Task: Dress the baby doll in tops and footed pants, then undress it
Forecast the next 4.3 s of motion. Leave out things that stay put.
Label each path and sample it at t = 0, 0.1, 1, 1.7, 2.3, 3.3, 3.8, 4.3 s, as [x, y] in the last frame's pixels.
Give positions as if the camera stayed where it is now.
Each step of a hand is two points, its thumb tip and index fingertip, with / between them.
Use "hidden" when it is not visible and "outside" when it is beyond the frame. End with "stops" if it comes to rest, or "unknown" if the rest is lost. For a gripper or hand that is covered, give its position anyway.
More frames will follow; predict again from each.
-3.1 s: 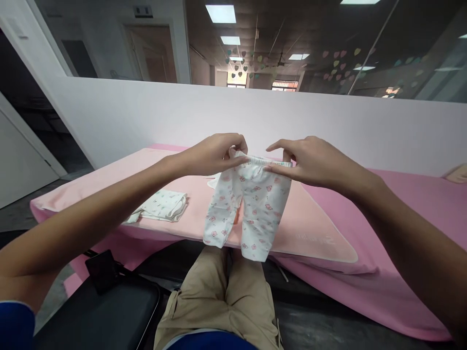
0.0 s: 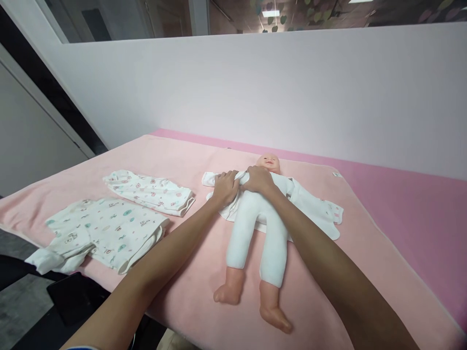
baby doll with white body: [261, 206] [261, 205] [254, 213] [292, 234] [271, 214] [264, 214] [256, 212] [262, 214]
white baby top with pink print: [286, 197] [286, 198] [245, 202] [296, 216] [294, 216] [289, 216] [286, 214] [291, 215]
left hand: [236, 178]/[240, 175] [235, 177]/[238, 174] [237, 177]/[233, 164] [275, 179]/[282, 170] [293, 199]/[295, 186] [285, 188]/[281, 175] [273, 178]/[270, 169] [291, 190]/[288, 175]
right hand: [243, 186]/[247, 176] [245, 183]/[250, 174] [252, 179]/[256, 169] [295, 195]/[292, 188] [299, 197]/[295, 191] [309, 204]/[304, 192] [309, 203]/[308, 194] [318, 196]/[317, 186]

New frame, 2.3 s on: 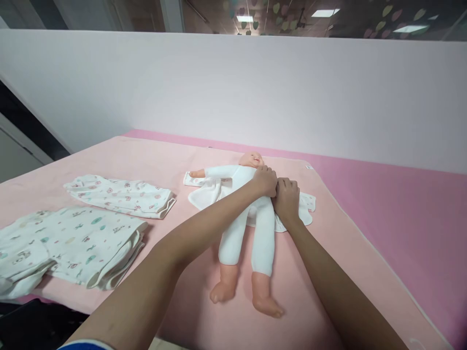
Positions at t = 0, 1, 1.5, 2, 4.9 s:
baby doll with white body: [250, 204] [243, 204] [237, 201] [244, 203] [440, 238]
white baby top with pink print: [274, 206] [269, 207] [267, 206] [271, 205] [253, 203]
left hand: [272, 190]/[273, 179] [263, 181]/[259, 169] [252, 172]/[249, 164] [269, 182]/[265, 169] [215, 221]/[220, 211]
right hand: [276, 189]/[273, 184] [285, 194]/[281, 183] [286, 194]/[285, 185] [291, 186]/[291, 177] [360, 253]/[351, 235]

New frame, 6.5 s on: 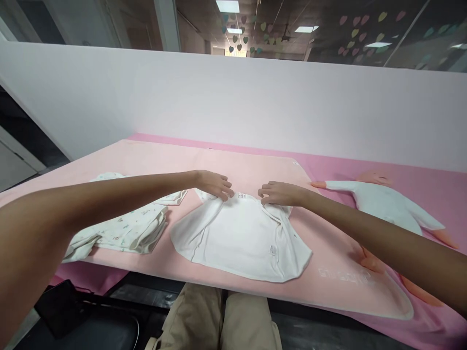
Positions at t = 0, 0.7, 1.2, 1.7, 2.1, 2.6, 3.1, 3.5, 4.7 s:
white baby top with pink print: [241, 235] [244, 230] [247, 222] [250, 219] [249, 219] [254, 220] [248, 221] [249, 221] [244, 226]
left hand: [220, 194]/[224, 201] [220, 186]/[222, 179] [197, 177]/[194, 175] [207, 214]/[197, 214] [207, 209]/[200, 213] [242, 236]/[244, 231] [214, 242]/[214, 241] [210, 230]/[212, 224] unknown
right hand: [268, 198]/[265, 206] [271, 197]/[270, 197] [307, 198]/[316, 204] [296, 233]/[305, 233] [287, 227]/[297, 241] [271, 244]/[272, 245] [280, 258]/[273, 261] [292, 240]/[286, 236] [241, 188]/[244, 190]

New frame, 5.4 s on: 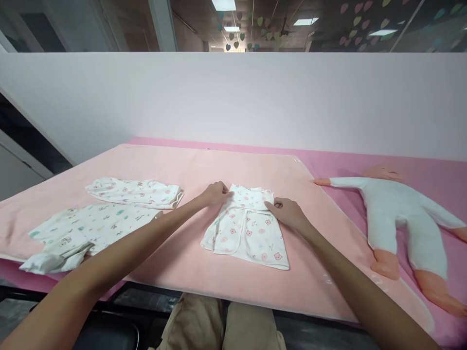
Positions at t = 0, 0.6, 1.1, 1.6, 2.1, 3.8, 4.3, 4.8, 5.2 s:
white baby top with pink print: [247, 226] [247, 221] [236, 216] [243, 183] [233, 217] [132, 186] stops
white baby top with green print: [98, 230] [98, 230] [98, 230] [98, 230] [98, 230] [98, 230] [98, 230] [102, 233] [179, 233]
left hand: [236, 192]/[227, 193] [239, 190]/[237, 191] [247, 182]/[244, 184] [237, 147]/[241, 154] [235, 210]/[237, 197] [115, 190]/[109, 187] unknown
right hand: [266, 201]/[277, 211] [258, 196]/[263, 197] [244, 188]/[250, 184] [233, 218]/[229, 205] [246, 237]/[231, 238] [206, 283]/[200, 272] [211, 349]/[205, 349] outside/[191, 343] [138, 257]/[164, 217]

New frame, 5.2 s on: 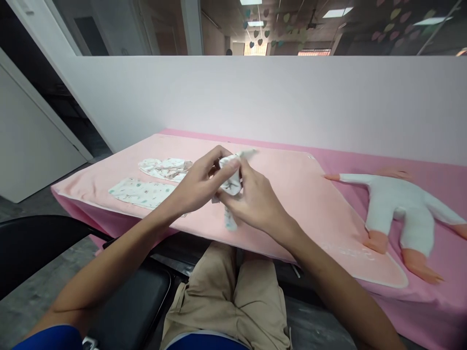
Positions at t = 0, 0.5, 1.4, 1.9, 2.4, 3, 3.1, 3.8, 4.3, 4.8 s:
white baby top with green print: [231, 182] [251, 205] [264, 192] [265, 189] [264, 191] [264, 191] [264, 189] stops
left hand: [240, 162]/[236, 170] [245, 185]/[240, 177] [239, 170]/[234, 170] [238, 165]/[234, 163] [236, 160]/[231, 159] [240, 172]/[241, 166] [241, 173]/[242, 167] [234, 195]/[235, 189] [249, 198]/[247, 199] [262, 193]/[259, 193]
right hand: [214, 187]/[223, 171] [287, 180]/[282, 191] [304, 174]/[305, 181] [305, 176]/[306, 177] [306, 177]/[307, 176] [293, 180]/[291, 173] [292, 181]/[291, 175] [301, 209]/[303, 215] [285, 214]/[286, 209] [279, 193]/[280, 194]

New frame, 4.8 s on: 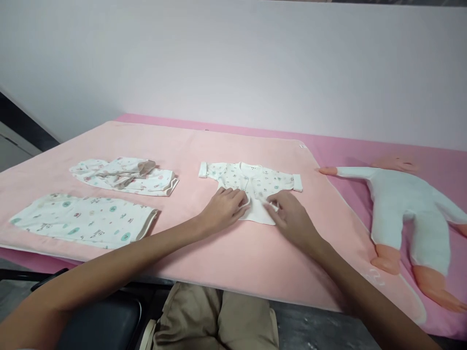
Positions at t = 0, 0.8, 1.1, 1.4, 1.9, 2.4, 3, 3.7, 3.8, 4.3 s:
white baby top with green print: [250, 190] [249, 193] [249, 194] [250, 199] [250, 190] [251, 188] [248, 190] [250, 192] stops
left hand: [246, 205]/[242, 204] [221, 198]/[223, 199] [235, 171]/[242, 172] [241, 167]/[242, 167] [242, 198]/[245, 180] [226, 203]/[232, 186] [215, 205]/[218, 196] [249, 177]/[248, 175] [251, 176]/[249, 173] [212, 165]/[203, 165]
right hand: [268, 206]/[269, 206] [280, 213]/[272, 213] [262, 178]/[258, 175] [257, 168]/[259, 170] [251, 196]/[257, 198] [250, 209]/[256, 216] [248, 210]/[253, 216] [246, 207]/[254, 214] [246, 208]/[254, 216] [297, 177]/[304, 180]

